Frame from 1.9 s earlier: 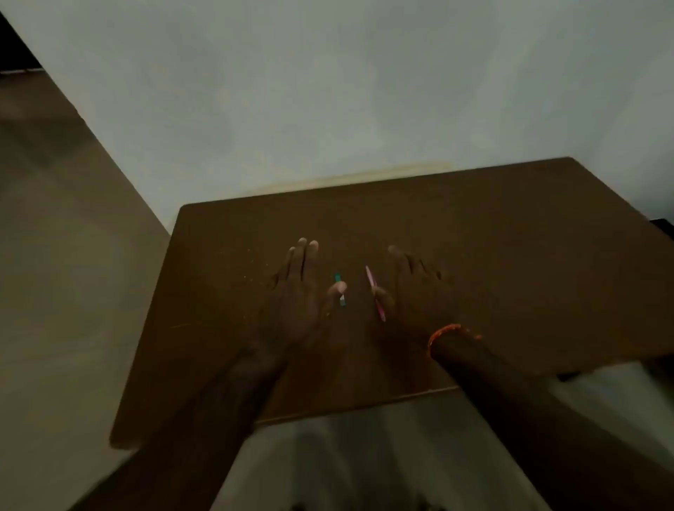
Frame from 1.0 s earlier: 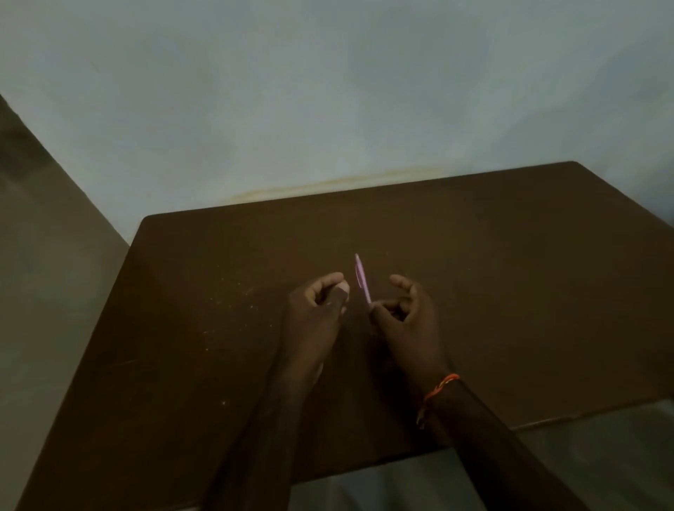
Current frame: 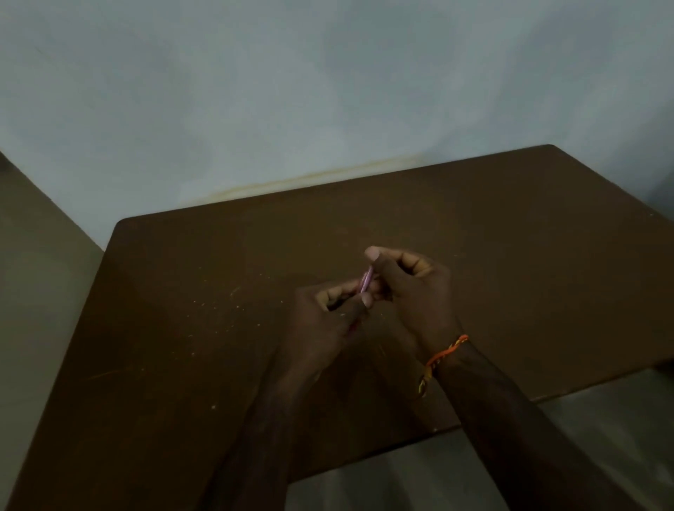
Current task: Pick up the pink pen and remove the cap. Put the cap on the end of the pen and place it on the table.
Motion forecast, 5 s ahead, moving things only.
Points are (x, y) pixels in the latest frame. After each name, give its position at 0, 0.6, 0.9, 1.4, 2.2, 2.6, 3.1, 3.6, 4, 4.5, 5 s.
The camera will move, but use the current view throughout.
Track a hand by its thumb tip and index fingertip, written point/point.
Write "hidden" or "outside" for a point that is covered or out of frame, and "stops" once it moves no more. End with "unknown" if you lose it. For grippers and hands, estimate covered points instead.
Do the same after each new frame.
pink pen (mechanical pencil): (361, 292) (334, 300) (334, 307) (333, 307) (333, 307) (346, 302) (361, 294) (333, 300) (339, 302) (342, 292) (351, 296)
left hand: (372, 292)/(377, 280) (341, 290)/(340, 281) (342, 294)/(339, 287) (340, 294)/(339, 287) (341, 295)/(335, 286) (355, 297)/(358, 288) (365, 290)/(375, 285) (339, 285)/(339, 276) (345, 287)/(343, 278) (348, 278)/(341, 267) (315, 278)/(308, 266)
right hand: (371, 252)/(367, 263) (380, 283)/(379, 286) (379, 290)/(379, 294) (373, 295)/(377, 297) (362, 299)/(382, 278) (362, 257)/(360, 263) (377, 256)/(371, 268) (396, 301)/(401, 315) (380, 306)/(385, 316) (350, 306)/(353, 294) (352, 300)/(350, 292)

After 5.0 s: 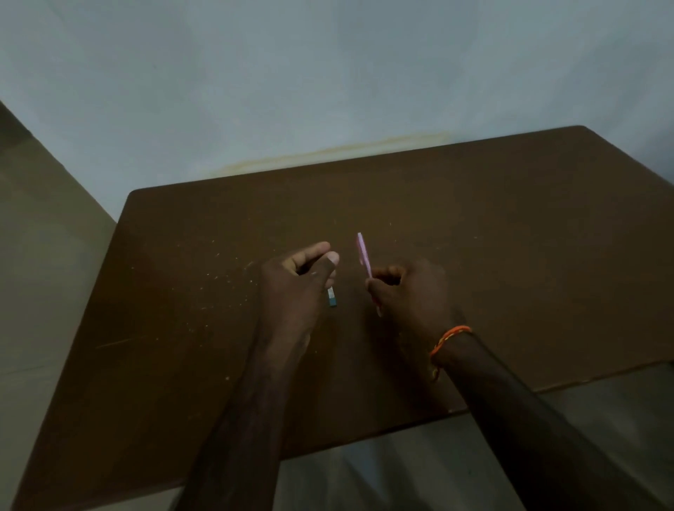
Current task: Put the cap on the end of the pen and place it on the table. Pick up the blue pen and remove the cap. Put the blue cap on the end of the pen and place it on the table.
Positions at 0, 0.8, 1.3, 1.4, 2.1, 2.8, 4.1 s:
pink pen (mechanical pencil): (370, 274) hidden hidden hidden (368, 292) stops
blue lead case with white label: (331, 290) (331, 290) (316, 280) (306, 281) (324, 296) (273, 273) (332, 292)
small blue cap: hidden (321, 269) (306, 268) (297, 269) hidden hidden hidden
left hand: (333, 253)/(326, 241) (305, 261)/(299, 248) (308, 280)/(308, 284) (310, 276)/(311, 283) (325, 286)/(325, 277) (272, 264)/(270, 259) (339, 280)/(346, 287)
right hand: (370, 278)/(368, 270) (339, 275)/(349, 284) (315, 281)/(332, 263) (304, 281)/(323, 264) (348, 231)/(344, 235) (304, 280)/(302, 283) (358, 305)/(345, 295)

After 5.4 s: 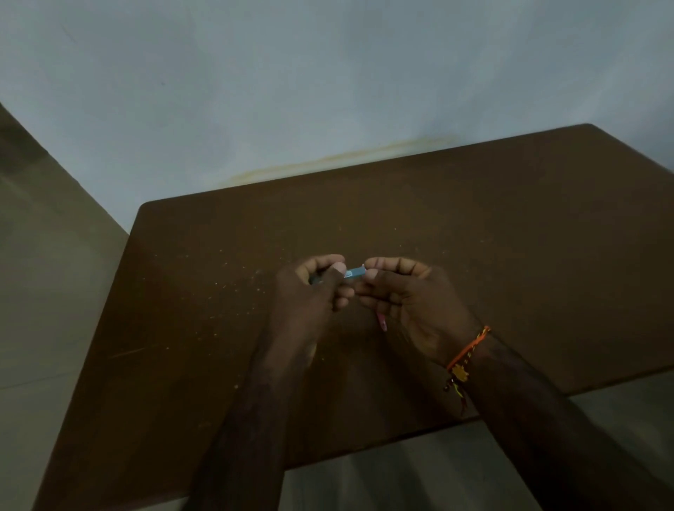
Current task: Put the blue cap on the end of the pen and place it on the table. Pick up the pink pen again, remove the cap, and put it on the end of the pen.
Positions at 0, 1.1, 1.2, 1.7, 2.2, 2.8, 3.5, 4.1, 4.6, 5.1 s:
pink pen (mechanical pencil): (376, 299) (376, 299) (376, 299) (375, 301) (373, 297) (372, 306) (366, 309) (363, 307) (360, 299) (357, 303)
blue lead case with white label: (341, 276) (335, 317) (337, 317) hidden hidden hidden hidden hidden hidden hidden
tiny white eraser plug: (406, 298) (406, 298) (406, 298) (406, 298) (406, 298) (406, 298) (406, 298) (406, 298) (406, 298) (396, 285)
left hand: (338, 265)/(342, 260) (336, 304)/(331, 307) (335, 295)/(327, 304) (388, 278)/(362, 278) (375, 280)/(379, 269) (375, 301)/(384, 279) (370, 300)/(380, 280) (367, 298)/(373, 277) (365, 291)/(365, 270) (360, 295)/(360, 275)
right hand: (372, 275)/(366, 267) (383, 279)/(382, 267) (385, 277)/(386, 263) (415, 262)/(419, 248) (417, 252)/(417, 241) (395, 246)/(395, 235) (385, 255)/(383, 247) (385, 261)/(369, 255) (435, 260)/(433, 261) (404, 291)/(406, 295)

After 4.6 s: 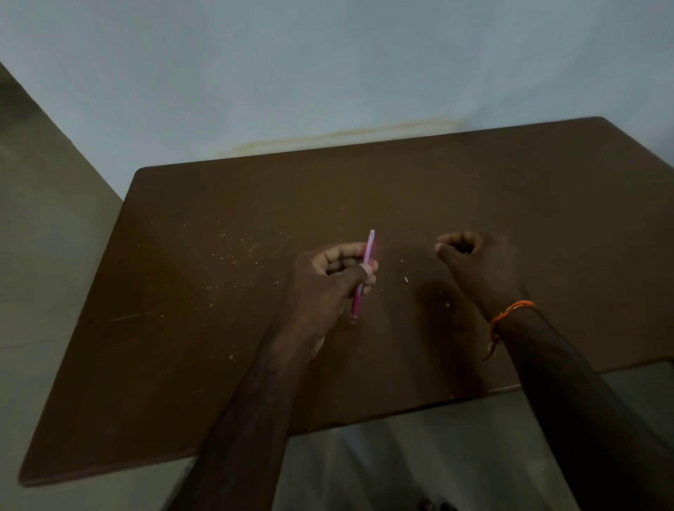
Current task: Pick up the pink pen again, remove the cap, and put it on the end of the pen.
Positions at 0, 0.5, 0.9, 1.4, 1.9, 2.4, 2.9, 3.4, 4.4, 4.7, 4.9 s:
tiny white eraser plug: (406, 280) (399, 266) (391, 251) (380, 229) (380, 240) hidden hidden hidden (364, 226) (370, 241) (370, 245)
left hand: (368, 269)/(369, 247) (362, 272)/(363, 253) (369, 274)/(371, 256) (373, 268)/(382, 243) (366, 270)/(372, 248) (365, 270)/(369, 245) (360, 268)/(362, 244) (366, 268)/(366, 244) (359, 264)/(359, 248) (365, 277)/(366, 262) (363, 278)/(365, 260)
right hand: (439, 243)/(437, 244) (405, 273)/(406, 276) (403, 237)/(397, 234) (390, 230)/(383, 222) (386, 240)/(380, 235) (389, 238)/(385, 227) (390, 242)/(383, 240) (388, 246)/(382, 240) (406, 264)/(409, 253) (402, 264)/(397, 259) (393, 241)/(388, 234)

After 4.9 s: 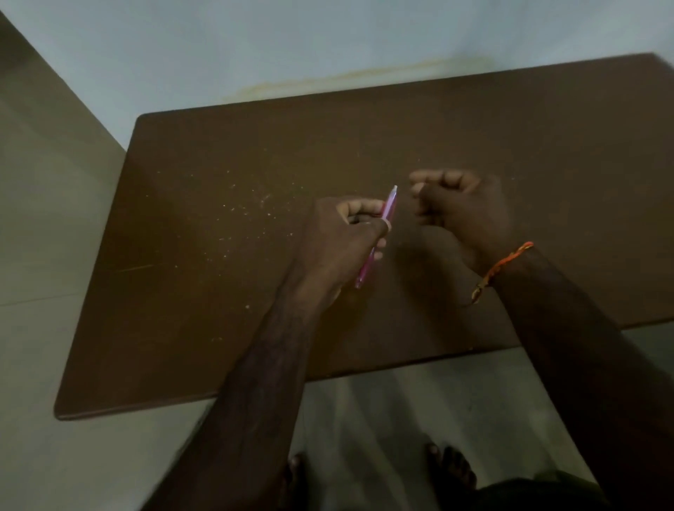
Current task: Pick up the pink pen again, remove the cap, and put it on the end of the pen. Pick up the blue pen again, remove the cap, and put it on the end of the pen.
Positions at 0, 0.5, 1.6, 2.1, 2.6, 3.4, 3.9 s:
pink pen (mechanical pencil): (377, 237) (378, 225) (389, 200) (386, 193) (405, 226) (399, 228) (399, 228)
blue lead case with white label: hidden hidden hidden (352, 246) (352, 246) (335, 235) (284, 220)
small translucent pink pen cap: hidden (400, 186) (400, 164) (375, 148) (395, 195) stops
left hand: (384, 227)/(387, 208) (383, 218)/(390, 200) (391, 201)/(393, 180) (369, 187)/(358, 178) (321, 188)/(313, 181) (321, 227)/(317, 231) (283, 205)/(282, 206)
right hand: (417, 188)/(412, 180) (409, 180)/(404, 170) (405, 175)/(399, 164) (387, 214)/(391, 214) (403, 233)/(413, 251) (333, 235)/(350, 255) (324, 212)/(326, 211)

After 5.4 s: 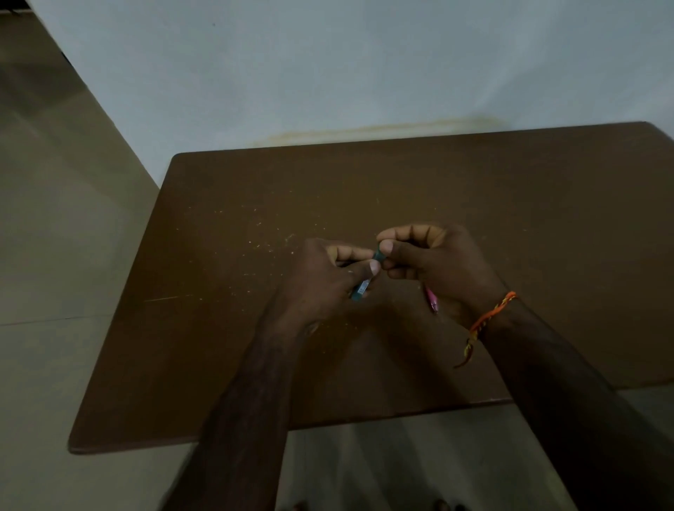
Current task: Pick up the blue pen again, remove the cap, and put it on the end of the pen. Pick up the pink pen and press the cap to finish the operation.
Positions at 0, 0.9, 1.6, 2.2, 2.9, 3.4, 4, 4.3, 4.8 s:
pink pen (mechanical pencil): (424, 281) (424, 281) (424, 281) (424, 281) (424, 281) (424, 281) (423, 271) (416, 250) (456, 245)
blue lead case with white label: (366, 279) (372, 267) (371, 267) (371, 272) (366, 246) (370, 269) (371, 272) hidden hidden
small blue cap: (379, 255) (381, 242) (382, 237) (381, 251) (364, 226) (367, 254) hidden hidden hidden
small translucent pink pen cap: (415, 242) (415, 242) (415, 242) (415, 242) (415, 242) (415, 242) (412, 242) (428, 208) (464, 197)
left hand: (375, 265)/(374, 257) (377, 254)/(378, 249) (377, 255)/(377, 247) (375, 258)/(384, 254) (365, 238)/(361, 236) (332, 237)/(328, 242) (370, 242)/(364, 241) (394, 250)/(387, 244) (431, 266)/(436, 257)
right hand: (385, 244)/(382, 240) (385, 239)/(380, 220) (391, 239)/(383, 234) (389, 245)/(381, 248) (356, 262)/(374, 264) (364, 269)/(378, 271) (415, 268)/(422, 255) (411, 244)/(431, 220) (479, 197)/(438, 215)

